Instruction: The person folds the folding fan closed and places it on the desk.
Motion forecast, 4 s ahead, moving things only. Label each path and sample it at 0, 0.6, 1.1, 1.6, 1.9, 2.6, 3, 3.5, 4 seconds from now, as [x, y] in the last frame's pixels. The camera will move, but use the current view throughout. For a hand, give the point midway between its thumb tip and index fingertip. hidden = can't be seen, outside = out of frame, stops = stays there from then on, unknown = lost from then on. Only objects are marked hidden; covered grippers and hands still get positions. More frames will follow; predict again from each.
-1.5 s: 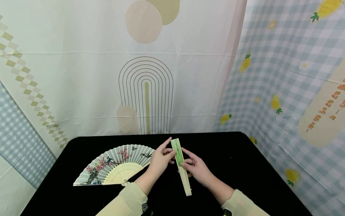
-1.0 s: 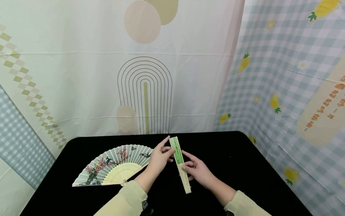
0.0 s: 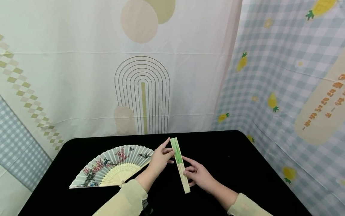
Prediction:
left hand: [174, 144] [181, 149] [182, 152] [181, 154] [182, 155] stops

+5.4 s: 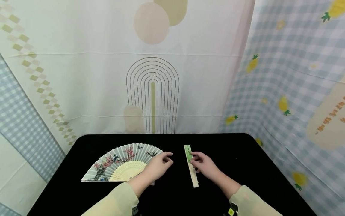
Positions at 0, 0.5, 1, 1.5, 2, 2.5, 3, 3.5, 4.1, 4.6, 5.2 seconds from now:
green bamboo folding fan: [191, 166] [187, 156] stops
left hand: [174, 157] [165, 157] [152, 158] [143, 159] [124, 164] [113, 163] [105, 168] [98, 170] [96, 170] stops
right hand: [192, 156] [183, 154] [174, 157] unknown

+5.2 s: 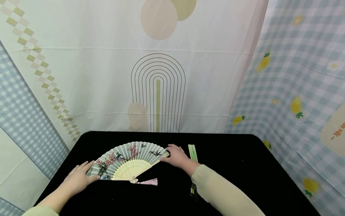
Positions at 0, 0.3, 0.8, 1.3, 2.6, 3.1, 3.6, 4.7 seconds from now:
floral folding fan with pink tassel: [130, 161] [130, 161] [130, 160] [130, 159] [129, 159] [128, 159] [128, 159] [130, 154]
right hand: [164, 154] [164, 153] [164, 151] [162, 148] [160, 143] [161, 143] [161, 143] [165, 140]

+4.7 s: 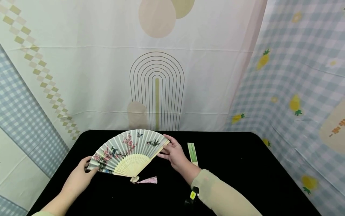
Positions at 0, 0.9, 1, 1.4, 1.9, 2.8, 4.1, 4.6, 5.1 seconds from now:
floral folding fan with pink tassel: [130, 154] [140, 147] [141, 147] [150, 147] [159, 147] [167, 146] stops
left hand: [97, 161] [103, 150] [103, 150] [113, 147] [124, 147] [131, 145] [131, 144] stops
right hand: [165, 140] [179, 136] [179, 137] [188, 138] [198, 140] [206, 141] [205, 142] stops

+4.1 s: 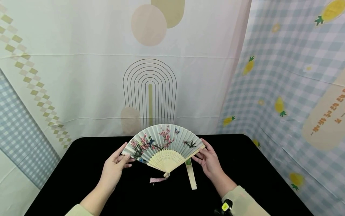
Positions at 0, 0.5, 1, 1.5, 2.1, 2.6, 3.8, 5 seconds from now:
floral folding fan with pink tassel: [164, 149] [164, 150] [164, 151] [164, 154] [164, 154] [166, 154] [167, 155] [167, 158]
left hand: [130, 148] [130, 147] [131, 146] [133, 146] [133, 147] [134, 147] [136, 148] [139, 148]
right hand: [202, 143] [200, 143] [199, 143] [197, 144] [196, 142] [197, 140] [195, 141] [191, 141]

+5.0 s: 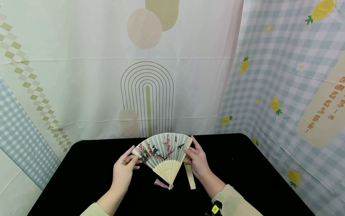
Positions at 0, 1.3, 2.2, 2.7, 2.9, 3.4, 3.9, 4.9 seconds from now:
floral folding fan with pink tassel: [165, 158] [167, 161] [167, 162] [168, 163] [167, 164] [167, 165] [166, 168] [164, 170]
left hand: [137, 149] [145, 147] [148, 148] [150, 148] [150, 148] [151, 148] [153, 150] [154, 151]
right hand: [189, 141] [188, 143] [185, 143] [184, 144] [183, 144] [181, 145] [178, 146] [174, 149]

